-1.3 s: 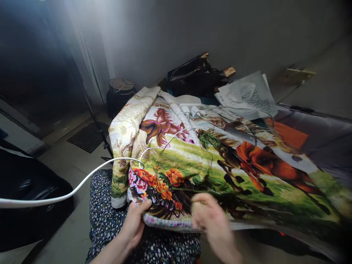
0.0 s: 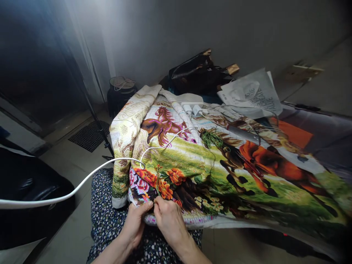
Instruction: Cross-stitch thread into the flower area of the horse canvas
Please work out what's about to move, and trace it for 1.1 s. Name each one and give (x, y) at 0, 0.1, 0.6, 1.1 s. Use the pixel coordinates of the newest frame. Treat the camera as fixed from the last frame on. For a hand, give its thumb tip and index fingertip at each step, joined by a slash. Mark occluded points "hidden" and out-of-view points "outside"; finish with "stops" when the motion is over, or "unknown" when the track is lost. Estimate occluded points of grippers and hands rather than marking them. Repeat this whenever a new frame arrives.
right hand: (159, 204)/(155, 207) (159, 203)/(154, 205) (161, 197)/(160, 203) (164, 193)/(155, 202)

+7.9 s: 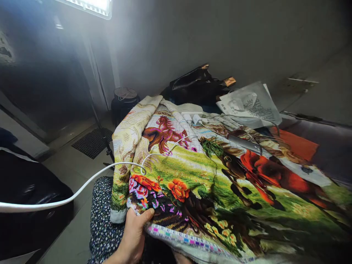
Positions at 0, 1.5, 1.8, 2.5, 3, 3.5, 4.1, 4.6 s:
needle with green thread: hidden hidden (149, 210) (203, 185) (152, 211) (152, 211) (152, 205) (152, 206)

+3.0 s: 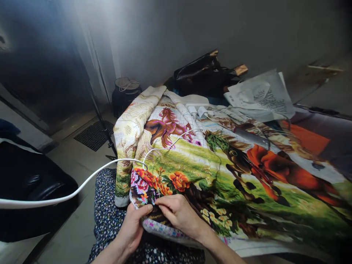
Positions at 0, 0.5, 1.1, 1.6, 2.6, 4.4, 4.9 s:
needle with green thread: (155, 204) (154, 203) (154, 198) (154, 199) (153, 198) (216, 216) (155, 204)
right hand: (161, 205)/(153, 205) (161, 204)/(159, 208) (160, 193)/(159, 200) (161, 193)/(160, 201) (157, 193)/(155, 201) (226, 205)/(217, 206) (161, 205)/(153, 205)

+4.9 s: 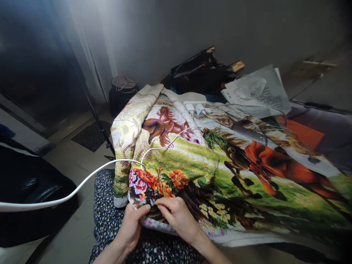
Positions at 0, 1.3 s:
left hand: (150, 204)/(147, 188) (154, 205)/(152, 196)
right hand: (161, 205)/(152, 205) (151, 193)/(155, 195)

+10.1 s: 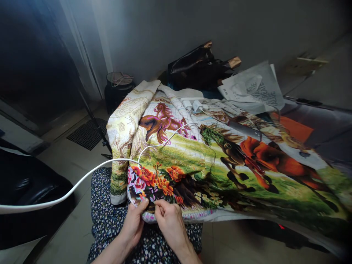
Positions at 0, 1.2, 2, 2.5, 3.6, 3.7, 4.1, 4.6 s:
needle with green thread: (154, 204) (154, 204) (153, 205) (153, 196) hidden hidden (156, 202) (155, 201)
left hand: (148, 198)/(145, 185) (150, 197)/(147, 187) (150, 198)/(148, 187) (150, 198)/(148, 186) (153, 202)/(151, 186) stops
right hand: (159, 204)/(152, 205) (159, 204)/(153, 204) (158, 204)/(153, 205) (156, 198)/(152, 196) unknown

